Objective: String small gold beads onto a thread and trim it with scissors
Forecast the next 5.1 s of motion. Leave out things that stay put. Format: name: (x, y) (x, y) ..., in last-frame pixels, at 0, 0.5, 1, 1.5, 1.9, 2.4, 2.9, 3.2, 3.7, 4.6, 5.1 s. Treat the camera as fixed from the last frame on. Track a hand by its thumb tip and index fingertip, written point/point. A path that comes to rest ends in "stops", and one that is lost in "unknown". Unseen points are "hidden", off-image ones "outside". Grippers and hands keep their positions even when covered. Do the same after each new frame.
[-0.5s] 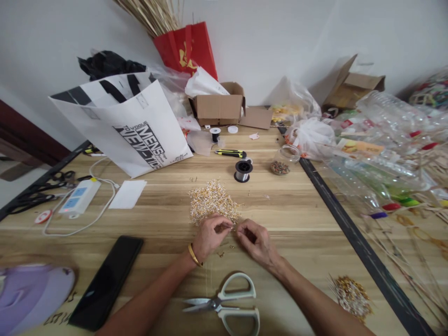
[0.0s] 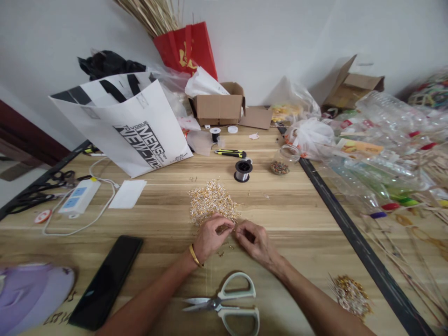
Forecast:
right hand: (238, 235)/(238, 239) (238, 235)/(238, 239) (238, 235)/(238, 240) (238, 234)/(238, 238) (237, 233)/(238, 237) (237, 233)/(237, 237) (238, 232)/(236, 232) (236, 235)/(235, 228) (236, 235)/(235, 234) (240, 228)/(239, 231) (239, 229)/(239, 231)

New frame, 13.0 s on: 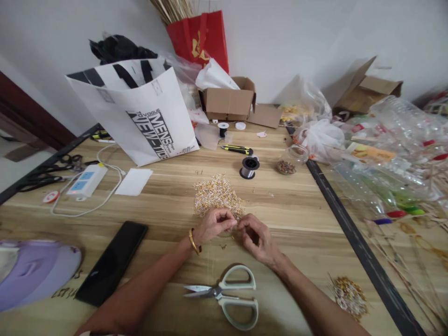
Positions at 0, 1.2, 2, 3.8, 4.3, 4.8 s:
right hand: (242, 234)/(239, 232) (240, 231)/(237, 233) (240, 230)/(237, 232) (245, 223)/(244, 227) stops

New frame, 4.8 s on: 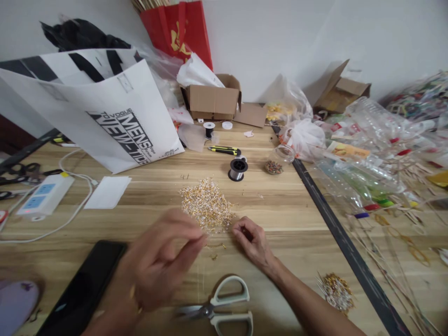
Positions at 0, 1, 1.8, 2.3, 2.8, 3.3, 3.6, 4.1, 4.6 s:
left hand: (212, 223)/(211, 225) (223, 224)/(221, 228) (224, 226)/(221, 227) (223, 225)/(219, 230) (224, 225)/(222, 229) (222, 227)/(222, 229) (223, 230)/(223, 231) stops

